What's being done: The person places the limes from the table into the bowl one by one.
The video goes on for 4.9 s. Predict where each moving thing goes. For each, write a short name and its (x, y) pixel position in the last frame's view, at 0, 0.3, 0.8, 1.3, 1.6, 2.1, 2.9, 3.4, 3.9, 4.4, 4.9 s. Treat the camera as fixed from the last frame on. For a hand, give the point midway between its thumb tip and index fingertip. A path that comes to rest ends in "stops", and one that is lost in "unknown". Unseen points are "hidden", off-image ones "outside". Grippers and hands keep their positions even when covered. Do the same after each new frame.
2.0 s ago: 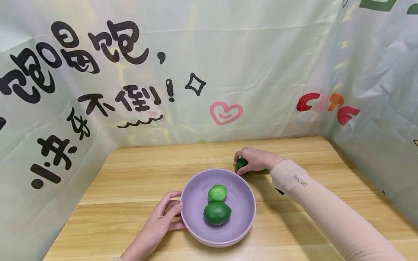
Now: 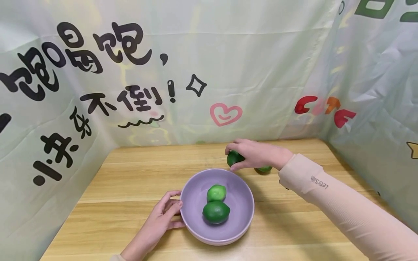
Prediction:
dark green lime: (236, 159) (233, 160) (229, 164) (223, 169) (220, 172) (212, 180) (207, 192) (203, 201) (200, 208) (200, 211) (200, 212)
right hand: (233, 164) (231, 165) (227, 169) (221, 175) (217, 179) (209, 187) (203, 198) (199, 207) (197, 213) (197, 217) (197, 219)

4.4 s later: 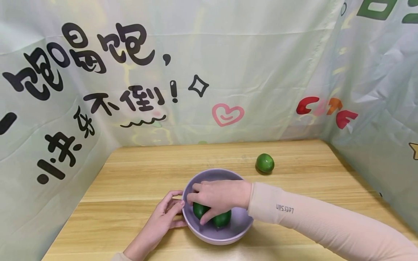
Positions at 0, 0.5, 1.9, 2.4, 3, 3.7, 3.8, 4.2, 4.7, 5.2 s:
right hand: (199, 217) (199, 218) (205, 197) (215, 182) (227, 171) (244, 160) (246, 159) (253, 160) (258, 160) (261, 162)

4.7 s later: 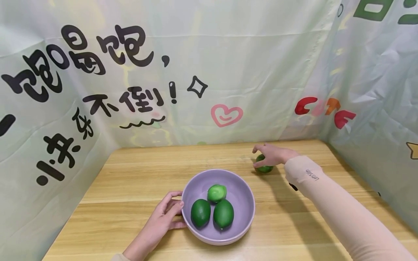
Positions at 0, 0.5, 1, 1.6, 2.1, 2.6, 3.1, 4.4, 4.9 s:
glossy olive-green lime: (264, 164) (264, 164) (263, 164) (263, 165) (263, 164) (263, 164) (263, 164) (256, 163) (251, 165)
right hand: (257, 160) (260, 163) (261, 164) (261, 165) (261, 165) (261, 164) (261, 164) (254, 167) (250, 169)

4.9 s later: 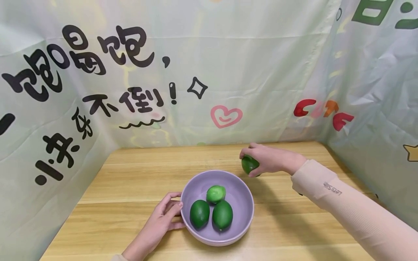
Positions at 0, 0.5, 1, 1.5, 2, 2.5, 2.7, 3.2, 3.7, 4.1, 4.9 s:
glossy olive-green lime: (251, 165) (247, 167) (243, 170) (239, 173) (235, 179) (232, 184) (231, 186) (229, 191) (229, 195) (229, 197) (230, 200)
right hand: (249, 170) (246, 173) (242, 176) (238, 181) (235, 185) (231, 191) (231, 193) (231, 198) (230, 202) (229, 204) (226, 204)

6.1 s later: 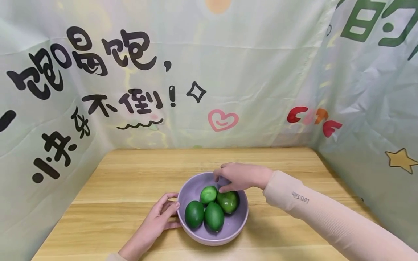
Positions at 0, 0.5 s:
right hand: (222, 189) (229, 184)

